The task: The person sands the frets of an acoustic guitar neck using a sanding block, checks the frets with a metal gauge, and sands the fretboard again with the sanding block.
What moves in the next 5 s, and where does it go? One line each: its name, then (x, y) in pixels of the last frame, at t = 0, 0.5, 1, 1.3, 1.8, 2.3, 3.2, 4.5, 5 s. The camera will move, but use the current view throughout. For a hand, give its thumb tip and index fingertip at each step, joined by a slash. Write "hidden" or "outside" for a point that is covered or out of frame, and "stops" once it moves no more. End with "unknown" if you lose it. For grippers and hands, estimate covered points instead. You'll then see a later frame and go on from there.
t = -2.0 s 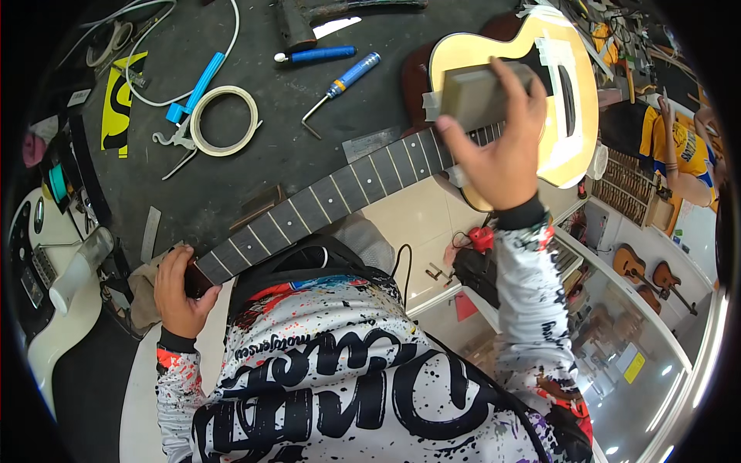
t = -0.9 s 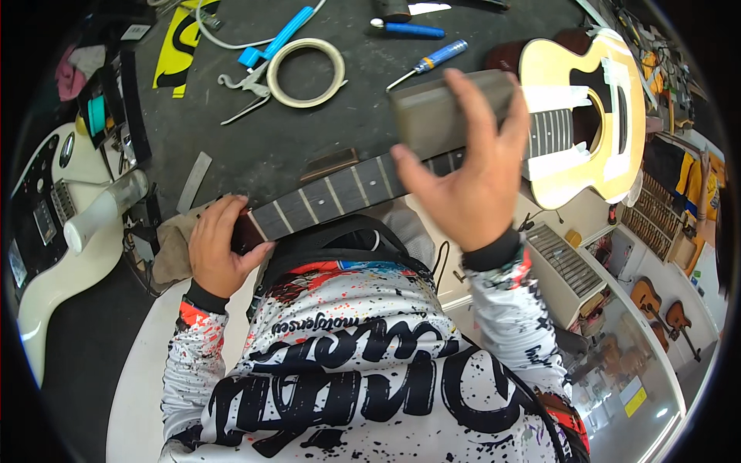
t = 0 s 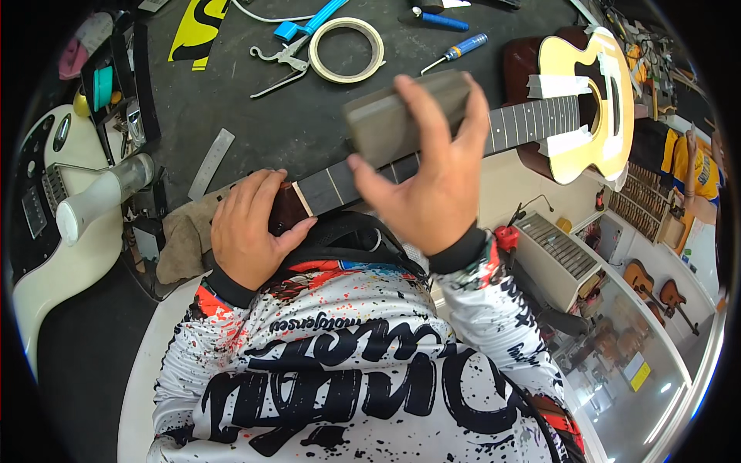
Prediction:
grey rectangular sanding block: (410, 116) (454, 104) (487, 95) (448, 105) (411, 118) (407, 119) (396, 124) (395, 124) (367, 129)
right hand: (367, 156)/(403, 77) (404, 132)/(452, 62) (443, 115)/(497, 57) (398, 134)/(448, 63) (364, 153)/(402, 76) (353, 160)/(388, 84) (359, 160)/(391, 84) (360, 160)/(403, 76) (335, 177)/(356, 90)

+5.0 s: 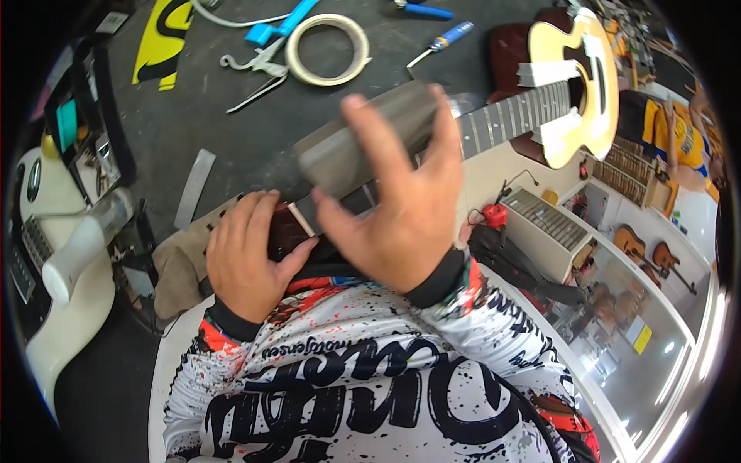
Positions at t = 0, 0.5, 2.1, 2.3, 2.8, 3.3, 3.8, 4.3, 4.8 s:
grey rectangular sanding block: (370, 139) (387, 131) (607, 109) (625, 130) (587, 86) (578, 79) (536, 85) (528, 87) (465, 114)
left hand: (306, 238)/(274, 191) (304, 238)/(273, 190) (302, 223)/(254, 165) (439, 193)/(437, 110) (488, 160)/(506, 99) (351, 233)/(320, 162) (348, 240)/(312, 172) (353, 238)/(322, 166) (363, 237)/(330, 167)
right hand: (337, 191)/(358, 99) (359, 185)/(378, 91) (566, 113)/(625, 93) (604, 127)/(641, 123) (559, 103)/(602, 70) (549, 97)/(591, 61) (496, 121)/(542, 59) (490, 126)/(537, 63) (438, 158)/(481, 72)

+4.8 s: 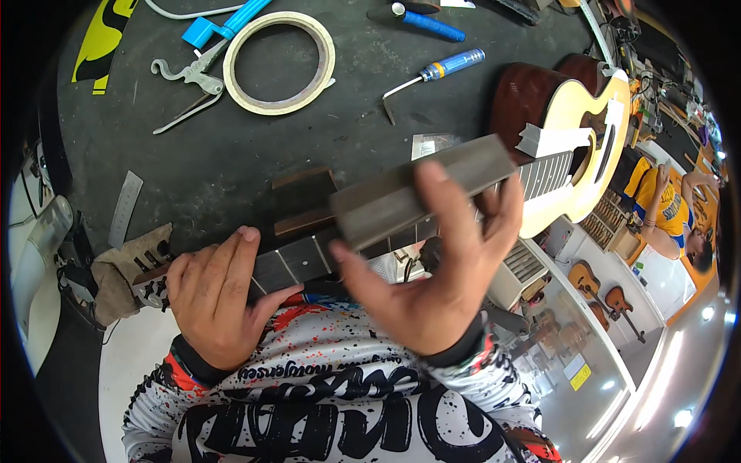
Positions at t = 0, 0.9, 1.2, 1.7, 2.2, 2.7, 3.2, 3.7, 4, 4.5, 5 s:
grey rectangular sanding block: (424, 192) (439, 190) (430, 191) (523, 170) (455, 183) (607, 191) (635, 173) (653, 178) (649, 175) (605, 166) (507, 167)
left hand: (287, 288)/(249, 223) (284, 286)/(247, 225) (285, 288)/(247, 225) (280, 288)/(243, 226) (279, 290)/(241, 228) (341, 283)/(323, 208) (461, 229)/(478, 163) (312, 282)/(242, 223) (326, 282)/(257, 222) (335, 281)/(264, 227) (254, 298)/(160, 255)
right hand: (379, 231)/(463, 146) (404, 226)/(476, 143) (389, 233)/(465, 147) (434, 207)/(522, 140) (416, 222)/(503, 145) (584, 199)/(636, 174) (666, 217)/(637, 141) (653, 198)/(641, 137) (648, 195)/(635, 132) (614, 184)/(602, 134) (528, 198)/(541, 125)

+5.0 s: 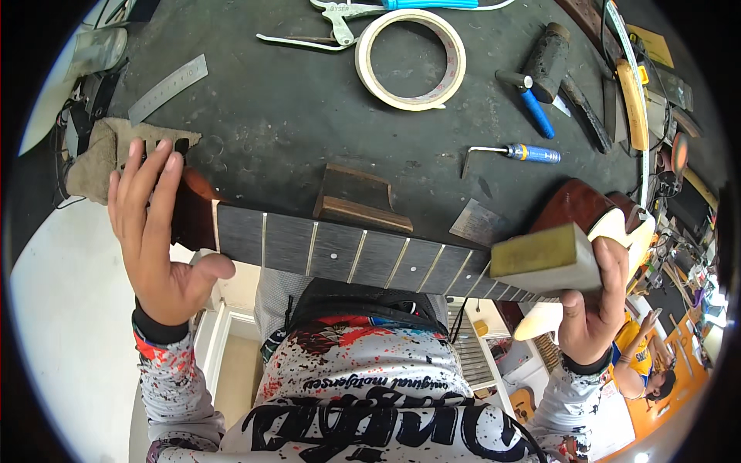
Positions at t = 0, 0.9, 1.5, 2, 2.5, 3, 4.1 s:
grey rectangular sanding block: (546, 262) (469, 230) (385, 191) (401, 196) (430, 209) (487, 231) (345, 189)
left hand: (244, 263)/(177, 151) (255, 263)/(193, 146) (252, 252)/(190, 141) (245, 248)/(182, 142) (235, 252)/(174, 144) stops
right hand: (554, 295)/(590, 236) (468, 293)/(501, 218) (418, 282)/(411, 194) (446, 277)/(450, 195) (464, 282)/(474, 208) (488, 288)/(510, 224) (416, 277)/(396, 195)

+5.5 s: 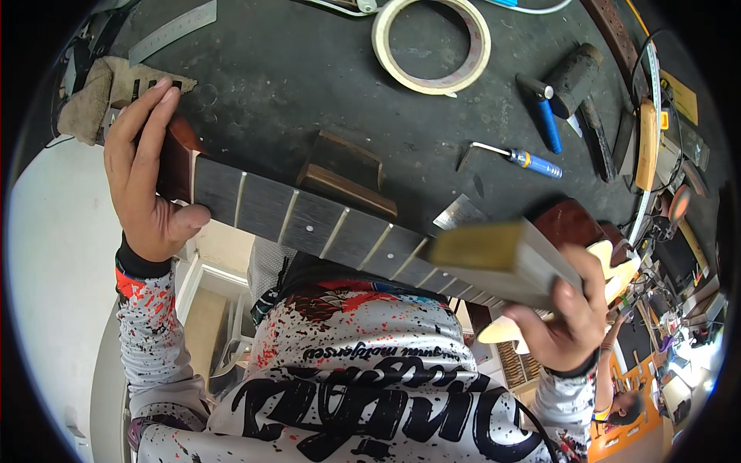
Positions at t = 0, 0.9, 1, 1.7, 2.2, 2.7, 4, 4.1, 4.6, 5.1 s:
grey rectangular sanding block: (507, 262) (412, 200) (366, 182) (416, 202) (427, 204) (645, 256) (579, 288) (578, 288) (574, 284) (571, 283)
right hand: (493, 309)/(533, 263) (451, 276)/(444, 221) (431, 272)/(417, 204) (434, 263)/(436, 178) (438, 258)/(439, 172) (629, 297)/(667, 258) (578, 308)/(600, 287) (576, 308)/(599, 286) (573, 304)/(595, 281) (568, 304)/(591, 282)

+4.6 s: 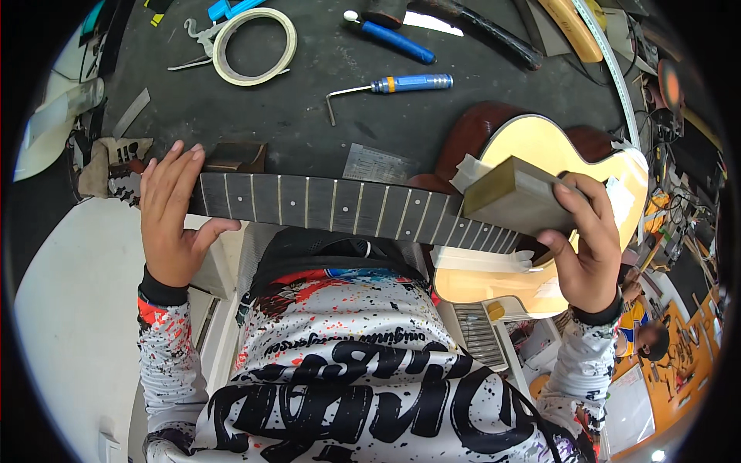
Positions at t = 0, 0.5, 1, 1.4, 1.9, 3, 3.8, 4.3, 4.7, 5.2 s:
grey rectangular sanding block: (520, 198) (504, 193) (399, 163) (388, 161) (420, 177) (542, 141) (409, 174) (467, 188) (524, 159) (488, 194)
right hand: (540, 229)/(542, 179) (525, 228)/(523, 177) (459, 211)/(428, 149) (444, 209)/(411, 143) (452, 230)/(423, 154) (538, 196)/(569, 112) (461, 228)/(431, 151) (490, 228)/(475, 165) (534, 209)/(560, 131) (509, 231)/(503, 172)

